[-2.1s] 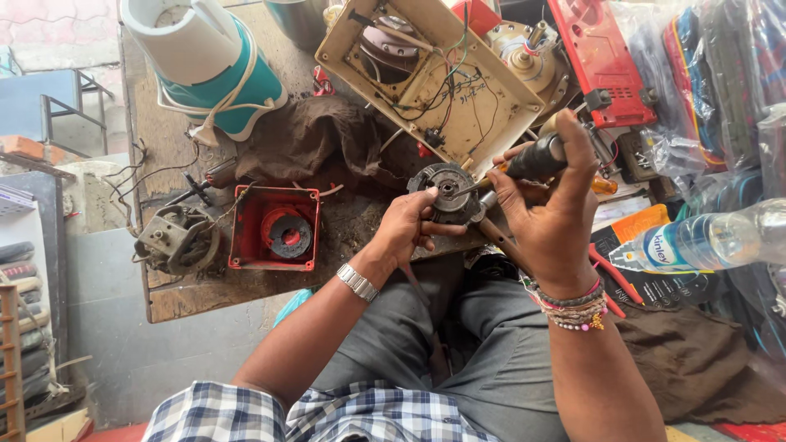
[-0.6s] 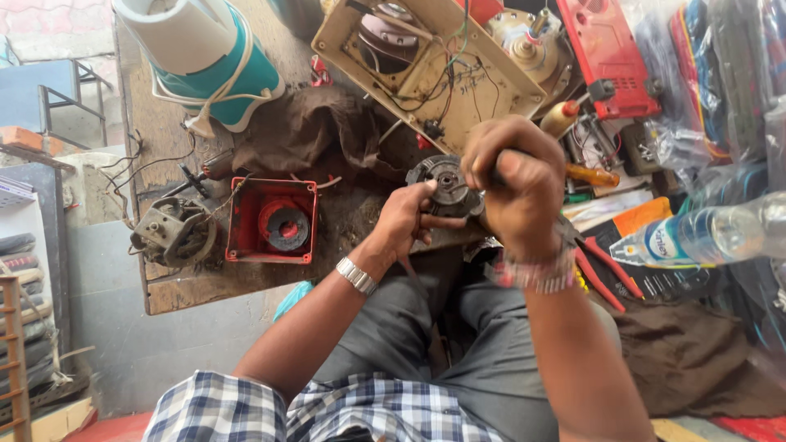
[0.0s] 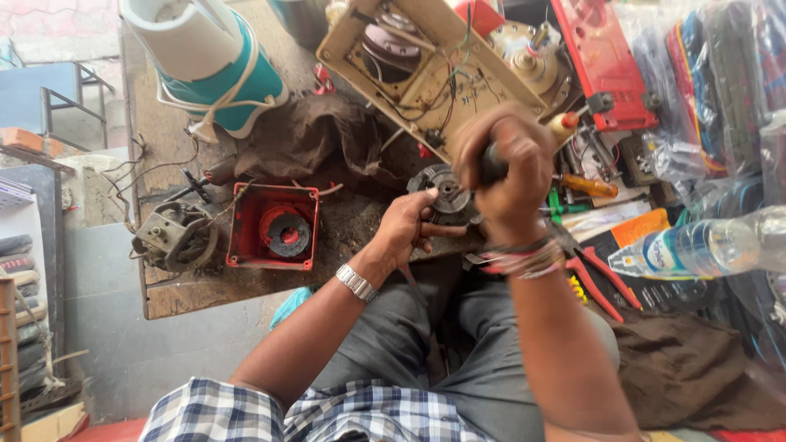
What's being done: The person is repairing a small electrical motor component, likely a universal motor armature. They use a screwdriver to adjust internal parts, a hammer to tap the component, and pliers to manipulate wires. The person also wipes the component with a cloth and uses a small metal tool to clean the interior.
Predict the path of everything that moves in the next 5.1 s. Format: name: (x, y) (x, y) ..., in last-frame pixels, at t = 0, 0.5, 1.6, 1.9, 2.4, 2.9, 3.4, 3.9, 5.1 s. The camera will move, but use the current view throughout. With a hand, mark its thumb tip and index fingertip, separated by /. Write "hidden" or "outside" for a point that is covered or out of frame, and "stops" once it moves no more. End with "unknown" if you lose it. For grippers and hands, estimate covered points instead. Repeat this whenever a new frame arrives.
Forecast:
screwdriver with black and orange handle: (490, 167) (485, 180) (502, 182) (491, 197) (508, 196) (507, 195) (507, 191) (503, 177) (493, 178)
right hand: (481, 136)/(475, 137) (503, 136)/(481, 150) (500, 169)/(481, 187) (527, 169)/(518, 176) (579, 173)/(560, 181) (573, 169)/(554, 178) (565, 166)/(554, 170) (483, 148)/(484, 153) (494, 173)/(513, 148)

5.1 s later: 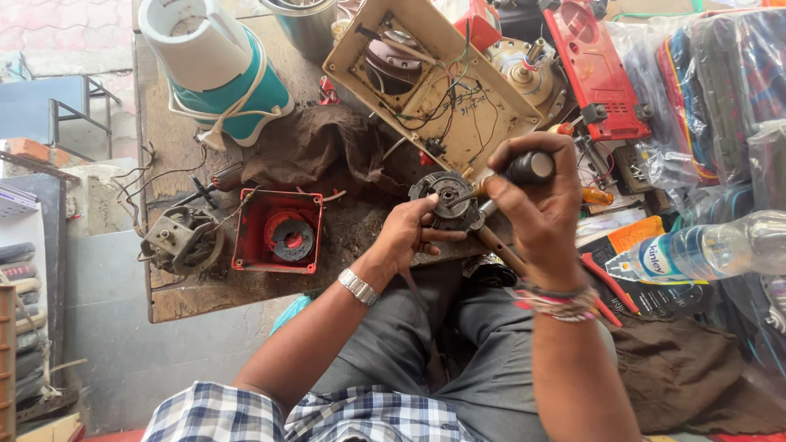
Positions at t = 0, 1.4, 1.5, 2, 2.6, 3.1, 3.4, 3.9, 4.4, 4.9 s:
round grey metal motor end bracket: (446, 200) (453, 201) (451, 201) (450, 185) (458, 194) (443, 185) (441, 187) (454, 178) (477, 178) (478, 183)
screwdriver with black and orange handle: (495, 182) (611, 182) (605, 195) (581, 188) (556, 185) (586, 203) stops
red-handled pliers: (598, 276) (598, 276) (598, 276) (598, 276) (598, 276) (588, 273) (588, 265) (636, 241) (495, 257) (500, 249)
left hand: (432, 195)/(449, 206) (455, 242)/(442, 186) (458, 238)/(448, 182) (417, 167)/(431, 166) (419, 169)/(458, 179) (406, 164)/(437, 171) (406, 161)/(440, 174) (416, 157)/(434, 156) (439, 164)/(446, 150) (439, 176)/(453, 159)
right hand: (496, 176)/(514, 153) (619, 182)/(643, 182) (605, 197)/(625, 194) (571, 190)/(583, 179) (540, 187)/(547, 178) (580, 267)/(600, 241) (576, 279)/(601, 259) (625, 263)/(628, 244) (480, 307)/(467, 272) (506, 297)/(469, 260)

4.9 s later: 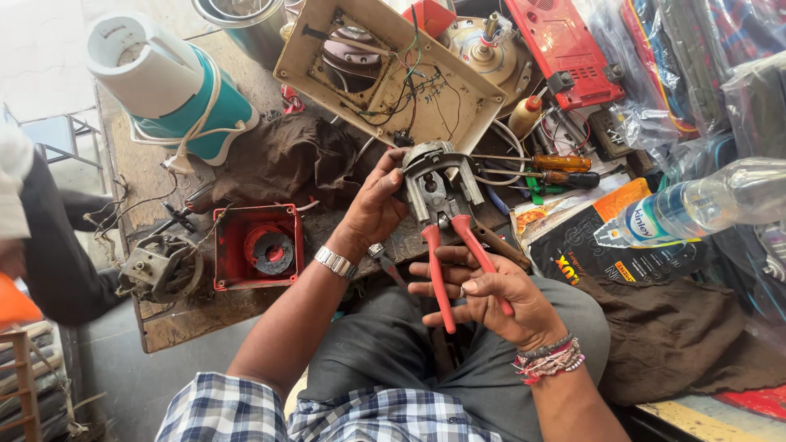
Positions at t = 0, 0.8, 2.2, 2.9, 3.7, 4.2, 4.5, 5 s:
round grey metal motor end bracket: (437, 173) (440, 178) (420, 206) (422, 198) (418, 199) (419, 199) (421, 199) (396, 177)
screwdriver with black and orange handle: (554, 177) (554, 177) (554, 177) (552, 174) (545, 174) (550, 183) (560, 202) (542, 212)
red-handled pliers: (451, 239) (446, 241) (546, 224) (522, 237) stops
left hand: (395, 172)/(410, 153) (402, 177)/(412, 155) (431, 245)/(418, 209) (433, 237)/(397, 173) (435, 235)/(389, 174) (433, 227)/(391, 169) (436, 231)/(397, 170) (372, 171)/(376, 154)
right hand: (470, 286)/(435, 252) (446, 288)/(439, 255) (570, 271)/(571, 228) (574, 165)/(570, 160) (565, 182)/(573, 169) (569, 190)/(577, 171) (563, 216)/(585, 203) (543, 233)/(585, 234)

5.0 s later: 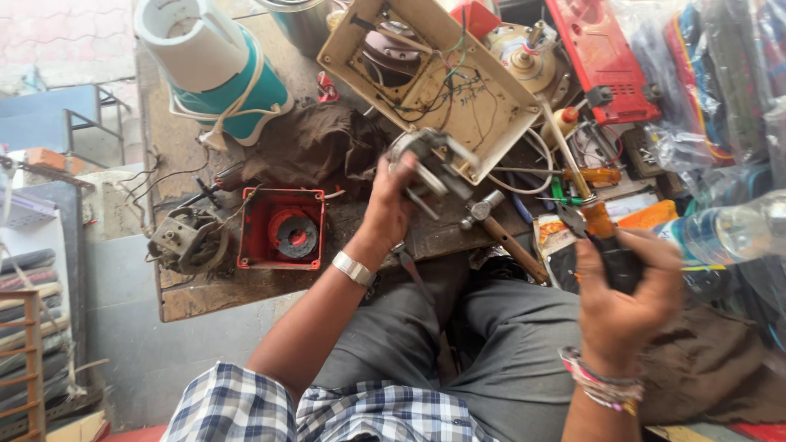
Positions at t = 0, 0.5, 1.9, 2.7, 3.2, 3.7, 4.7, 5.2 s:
round grey metal motor end bracket: (430, 168) (450, 179) (454, 180) (458, 185) (450, 185) (460, 196) (451, 191) (452, 189)
screwdriver with black and orange handle: (596, 216) (493, 193) (483, 194) (483, 196) (592, 193) (640, 188) (518, 187) (495, 162)
left hand: (409, 160)/(410, 144) (406, 155)/(460, 167) (416, 158)/(458, 167) (418, 160)/(464, 171) (410, 160)/(457, 168) (426, 182)/(442, 166) (455, 221)/(439, 145) (464, 213)/(445, 155)
right hand: (581, 238)/(627, 244) (498, 203)/(538, 174) (493, 211)/(516, 181) (489, 212)/(513, 181) (607, 200)/(696, 189) (667, 199)/(769, 189) (522, 190)/(560, 163) (487, 157)/(506, 134)

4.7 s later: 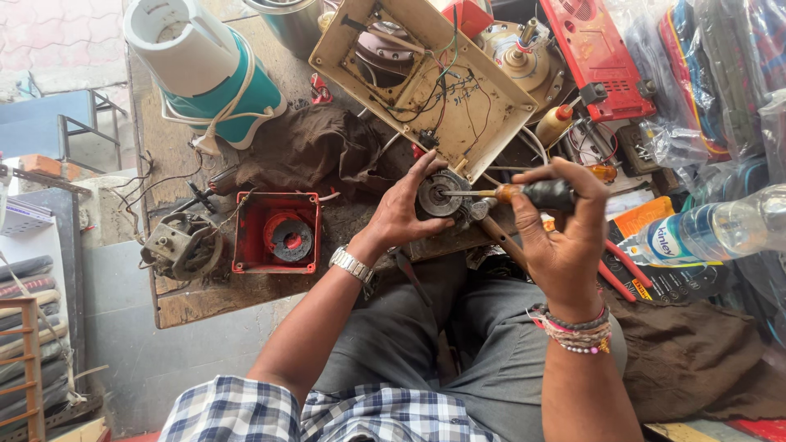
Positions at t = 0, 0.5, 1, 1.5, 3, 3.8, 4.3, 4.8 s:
screwdriver with black and orange handle: (507, 193) (482, 168) (463, 133) (474, 130) (520, 126) (537, 132) (550, 138) (601, 128)
left hand: (449, 226)/(432, 151) (458, 218)/(437, 160) (456, 223)/(440, 164) (456, 220)/(436, 162) (455, 215)/(436, 158) (453, 216)/(438, 158) (451, 211)/(435, 158) (442, 199)/(440, 175)
right hand: (511, 196)/(547, 168) (475, 164)/(493, 141) (455, 107)/(474, 55) (477, 108)/(498, 68) (529, 100)/(559, 72) (449, 189)/(454, 161) (564, 110)/(617, 74) (615, 104)/(684, 72)

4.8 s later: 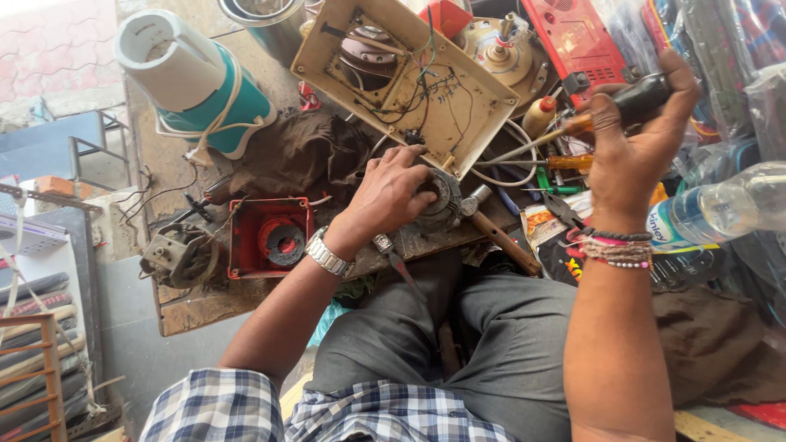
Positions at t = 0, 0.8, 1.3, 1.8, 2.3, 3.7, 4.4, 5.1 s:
screwdriver with black and orange handle: (577, 124) (607, 175) (603, 184) stops
small metal retaining ring: hidden (425, 160) (433, 160) (435, 160) (433, 153) (415, 156) (352, 156) (421, 182)
small dark washer: hidden hidden hidden hidden hidden (457, 152) (365, 184) (476, 156)
left hand: (432, 201)/(429, 177) (413, 159)/(411, 159) (415, 158)/(419, 157) (425, 159)/(425, 157) (423, 157)/(423, 155) (410, 156)/(408, 151) (341, 156)/(338, 154) (410, 195)/(415, 186)
right hand: (594, 100)/(659, 65) (609, 184)/(624, 167) (461, 171)/(461, 148) (449, 172)/(460, 150) (444, 166)/(447, 154) (458, 145)/(455, 142) (384, 192)/(374, 192) (471, 163)/(473, 151)

